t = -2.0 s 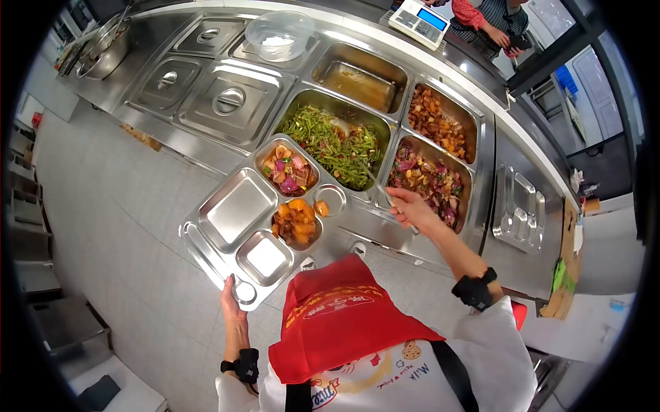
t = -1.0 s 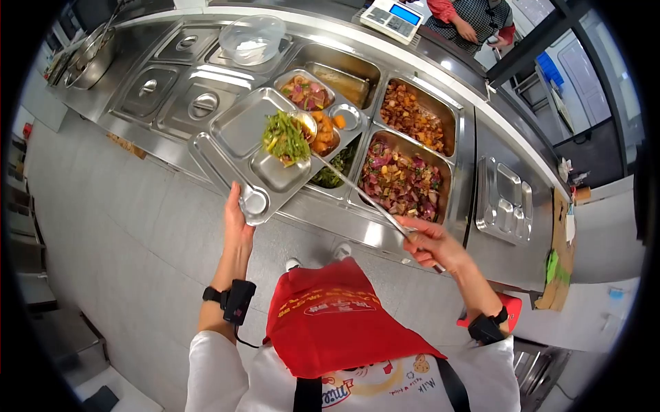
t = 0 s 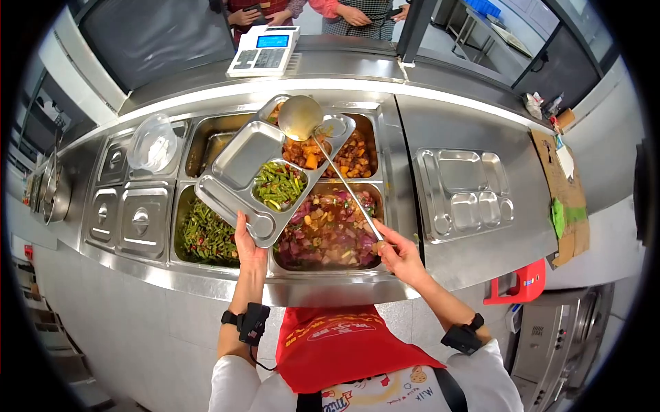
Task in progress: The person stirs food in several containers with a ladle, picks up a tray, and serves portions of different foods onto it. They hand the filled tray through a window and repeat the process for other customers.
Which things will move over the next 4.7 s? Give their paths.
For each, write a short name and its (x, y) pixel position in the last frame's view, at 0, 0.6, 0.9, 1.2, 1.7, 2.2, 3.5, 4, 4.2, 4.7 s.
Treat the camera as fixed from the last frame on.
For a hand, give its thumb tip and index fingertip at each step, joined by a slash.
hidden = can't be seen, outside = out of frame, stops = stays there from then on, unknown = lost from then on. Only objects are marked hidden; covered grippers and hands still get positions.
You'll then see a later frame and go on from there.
long-handled steel ladle: (335, 168) (375, 243) (366, 250) (366, 250) (366, 250) (366, 250) (366, 240) (366, 248) (364, 277) (367, 268)
steel compartment tray: (271, 168) (291, 91) (305, 65) (306, 62) (310, 59) (329, 31) hidden hidden hidden hidden
steel compartment tray: (464, 193) (464, 193) (464, 193) (464, 193) (465, 193) (475, 202) (214, 251) (248, 325) (253, 325) (262, 312)
left hand: (238, 210)/(249, 206) (242, 116)/(256, 117) (254, 89)/(269, 89) (255, 84)/(270, 85) (255, 82)/(269, 82) (265, 54)/(280, 51) (186, 316)/(194, 306) (217, 375)/(224, 368) (225, 374)/(230, 367) (231, 361)/(234, 355)
right hand: (381, 247)/(377, 222) (414, 279)/(411, 268) (437, 262)/(444, 244) (449, 251)/(461, 228) (458, 239)/(460, 234) (453, 241)/(461, 230) (399, 278)/(390, 260) (400, 286)/(389, 270) (381, 298)/(371, 286) (389, 301)/(382, 287)

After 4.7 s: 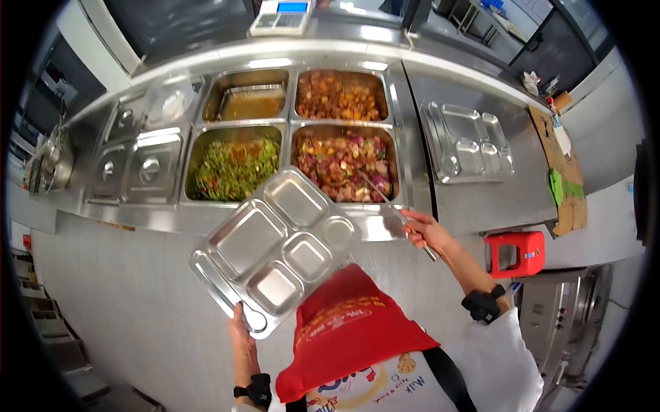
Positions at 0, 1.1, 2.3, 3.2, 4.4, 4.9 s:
long-handled steel ladle: (384, 198) (371, 215) (380, 107) (393, 94) (382, 109) (394, 97)
steel compartment tray: (275, 249) (289, 232) (299, 156) (290, 119) (291, 149) (297, 129)
left hand: (238, 307)/(241, 302) (253, 277)/(254, 271) (251, 222)/(258, 221) (252, 170)/(258, 170) (250, 213)/(256, 212) (261, 179)/(268, 177)
right hand: (409, 224)/(401, 213) (413, 251)/(401, 234) (400, 108)/(391, 107) (421, 104)/(410, 98) (402, 116)/(394, 113) (432, 115)/(420, 108)

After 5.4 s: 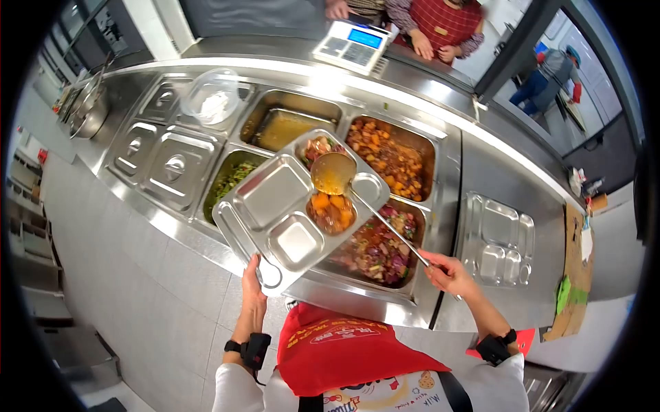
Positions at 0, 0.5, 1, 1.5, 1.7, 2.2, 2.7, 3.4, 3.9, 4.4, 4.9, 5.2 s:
long-handled steel ladle: (382, 219) (278, 207) (272, 229) (289, 237) (283, 245) (297, 260) (411, 231) (401, 267) (401, 267) (401, 267) (407, 277) (406, 261)
steel compartment tray: (299, 208) (204, 294) (184, 291) (189, 284) (192, 276) (230, 209) (334, 126) (398, 58) (407, 49) (457, 19) (457, 19) hidden
steel compartment tray: (498, 240) (498, 240) (498, 240) (498, 240) (498, 240) (498, 240) (498, 240) (498, 240) (504, 247) (503, 257) (381, 203) (241, 245)
left hand: (253, 256)/(261, 253) (191, 341)/(198, 337) (177, 332)/(185, 328) (180, 322)/(187, 317) (182, 310)/(189, 307) (200, 243)/(212, 241) (273, 158)/(284, 161) (350, 70)/(360, 72) (378, 58)/(387, 61) (472, 231)/(462, 241) (320, 243)/(319, 239) (196, 306)/(205, 299)
right hand: (431, 273)/(421, 252) (298, 240)/(288, 222) (272, 252)/(271, 242) (296, 269)/(292, 256) (299, 292)/(291, 272) (332, 327)/(320, 304) (448, 304)/(448, 284) (489, 286)/(492, 268) (489, 290)/(496, 279) (478, 283)/(490, 279) (422, 309)/(420, 295) (433, 308)/(429, 287)

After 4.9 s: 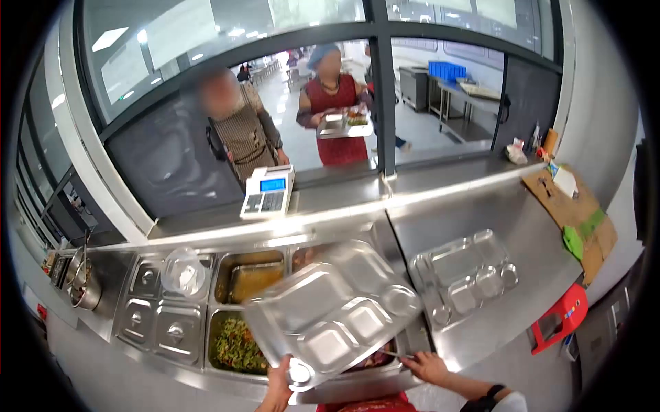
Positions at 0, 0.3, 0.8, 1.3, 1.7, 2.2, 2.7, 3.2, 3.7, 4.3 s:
long-handled steel ladle: (387, 352) (375, 342) (357, 380) (375, 364) (362, 367) (374, 283) (360, 284) (368, 288) (369, 293) (352, 337)
steel compartment tray: (332, 311) (242, 376) outside (294, 397) (310, 380) (312, 378) (303, 368) (298, 349) (296, 333) (295, 333)
left hand: (288, 357)/(290, 355) outside outside outside outside outside outside/(281, 411) (275, 391)/(281, 388) (276, 370)/(282, 367) (271, 372)/(277, 369)
right hand: (413, 369)/(401, 360) (417, 364)/(401, 352) (391, 391)/(381, 385) (412, 388)/(402, 379) (406, 403)/(396, 392) (406, 308)/(397, 296) (380, 288)/(373, 284) (394, 293)/(385, 290) (401, 305)/(390, 299) (409, 363)/(397, 353)

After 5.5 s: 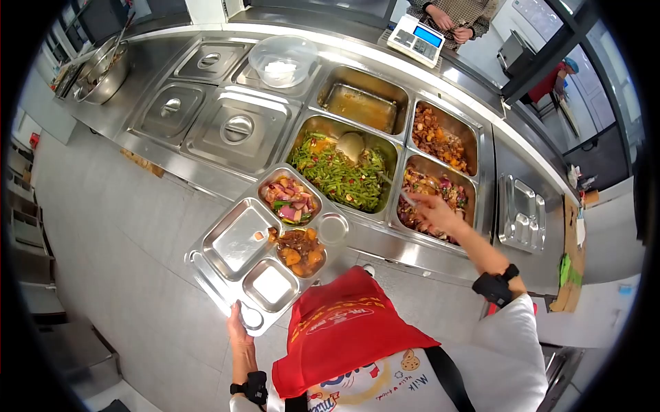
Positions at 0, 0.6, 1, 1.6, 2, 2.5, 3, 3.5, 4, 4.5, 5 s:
long-handled steel ladle: (387, 180) (390, 199) (387, 236) (499, 194) (509, 227) (525, 224) (525, 224) (504, 240) (475, 222) (471, 253) (492, 243)
steel compartment tray: (268, 246) (280, 235) (295, 204) (402, 141) (465, 97) (490, 55) (536, 115) stops
steel compartment tray: (522, 214) (522, 214) (522, 214) (522, 214) (522, 214) (522, 214) (518, 229) (460, 175) (337, 244) (341, 279) (364, 251)
left hand: (233, 303)/(239, 298) (245, 296)/(248, 289) (258, 264)/(260, 262) (363, 191)/(367, 182) (441, 125)/(441, 121) (469, 69)/(467, 63) (524, 203)/(517, 209) (461, 204)/(451, 201) (307, 316)/(310, 303) (302, 336)/(305, 329) (338, 300)/(332, 291)
right hand: (416, 208)/(409, 195) (420, 228)/(410, 215) (447, 277)/(434, 257) (497, 256)/(498, 240) (504, 257)/(502, 249) (532, 245)/(534, 233) (532, 245)/(535, 241) (497, 257)/(495, 241) (484, 252)/(481, 238) (480, 269)/(470, 258) (495, 271)/(490, 260)

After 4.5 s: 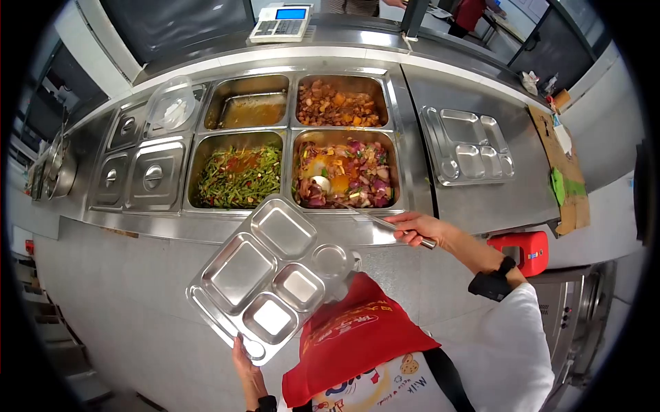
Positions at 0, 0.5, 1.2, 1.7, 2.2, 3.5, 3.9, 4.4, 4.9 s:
long-handled steel ladle: (366, 216) (390, 196) (391, 178) (376, 101) (379, 96) (298, 115) (241, 172) (230, 191) (240, 176)
steel compartment tray: (271, 277) (283, 245) (299, 224) (289, 203) (285, 175) (244, 205) (206, 275) (211, 264) (213, 247)
left hand: (234, 338)/(241, 331) (250, 299)/(249, 291) (262, 278)/(262, 270) (253, 259)/(258, 254) (253, 214)/(258, 212) (206, 260)/(209, 255) (192, 331)/(196, 326) (191, 321)/(198, 314) (197, 309)/(200, 302)
right hand: (399, 229)/(387, 220) (422, 225)/(412, 214) (431, 225)/(421, 207) (397, 120)/(389, 114) (402, 119)/(393, 116) (371, 167)/(358, 151) (296, 177)/(280, 171) (262, 200)/(259, 193) (296, 196)/(285, 186)

